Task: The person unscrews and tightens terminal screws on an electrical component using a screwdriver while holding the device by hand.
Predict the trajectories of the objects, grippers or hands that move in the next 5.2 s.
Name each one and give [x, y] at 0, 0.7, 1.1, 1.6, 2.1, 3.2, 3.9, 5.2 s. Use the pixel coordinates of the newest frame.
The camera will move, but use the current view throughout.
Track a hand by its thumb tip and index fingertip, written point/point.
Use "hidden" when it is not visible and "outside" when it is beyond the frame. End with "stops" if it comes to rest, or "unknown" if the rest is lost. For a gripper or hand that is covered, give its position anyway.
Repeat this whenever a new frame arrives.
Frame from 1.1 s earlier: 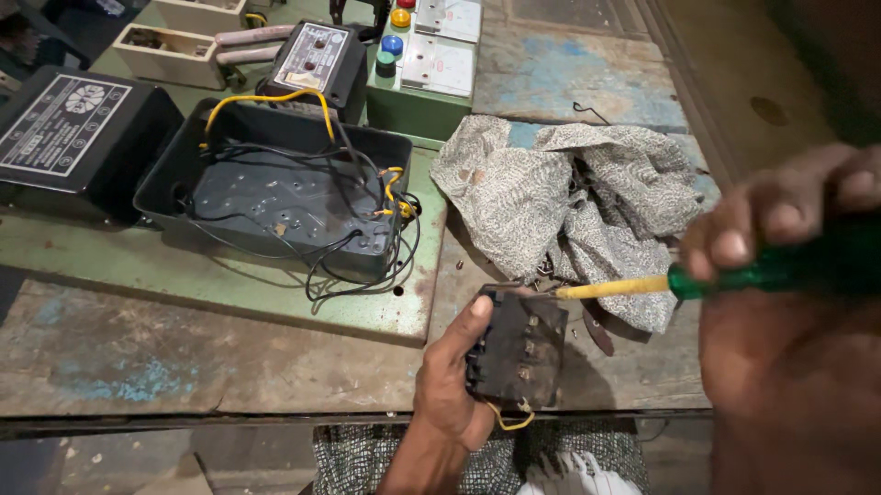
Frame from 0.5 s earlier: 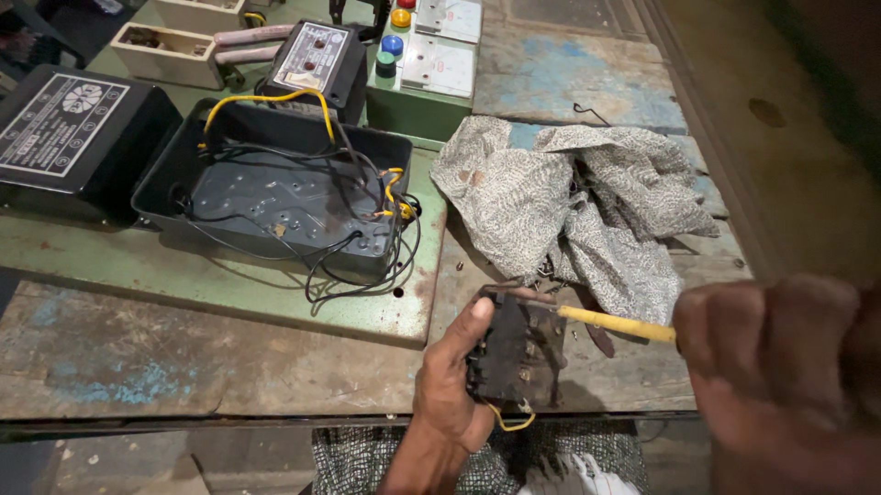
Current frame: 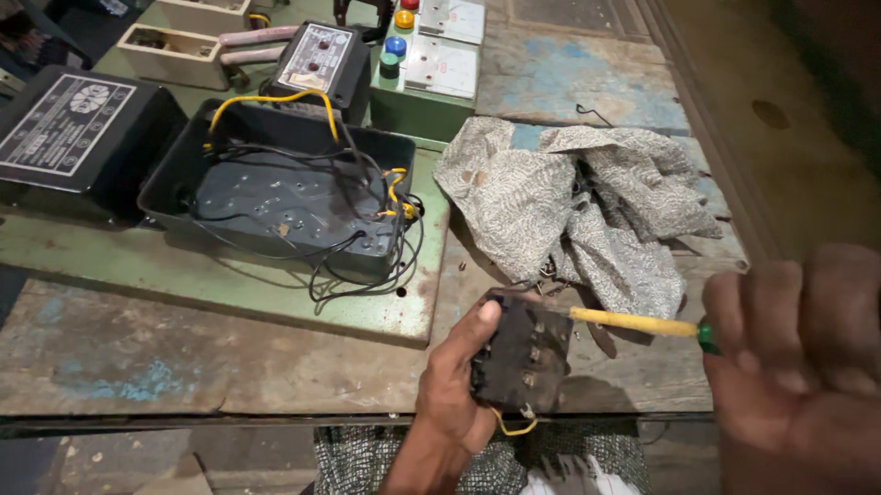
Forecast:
screwdriver with green handle and yellow shaft: [698, 331] [648, 297] [633, 305] [639, 297] [633, 275] [639, 284] [648, 283] [666, 273]
right hand: outside/[870, 398] outside/[830, 319] [873, 274]/[809, 324] outside/[786, 288] [729, 202]/[737, 236] [692, 303]/[704, 253] [695, 333]/[714, 223] [714, 296]/[726, 279]

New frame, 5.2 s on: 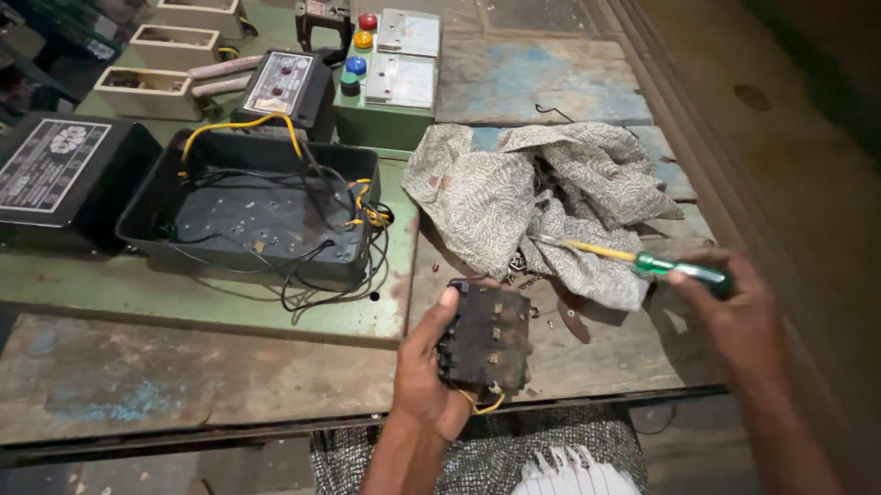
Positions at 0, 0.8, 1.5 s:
black contactor block with yellow wire: [487, 337] [500, 350] [494, 341]
left hand: [446, 295]/[489, 289] [473, 304]/[504, 288] [465, 299]/[499, 290]
right hand: [682, 277]/[693, 260] [506, 307]/[510, 292] [552, 281]/[549, 271]

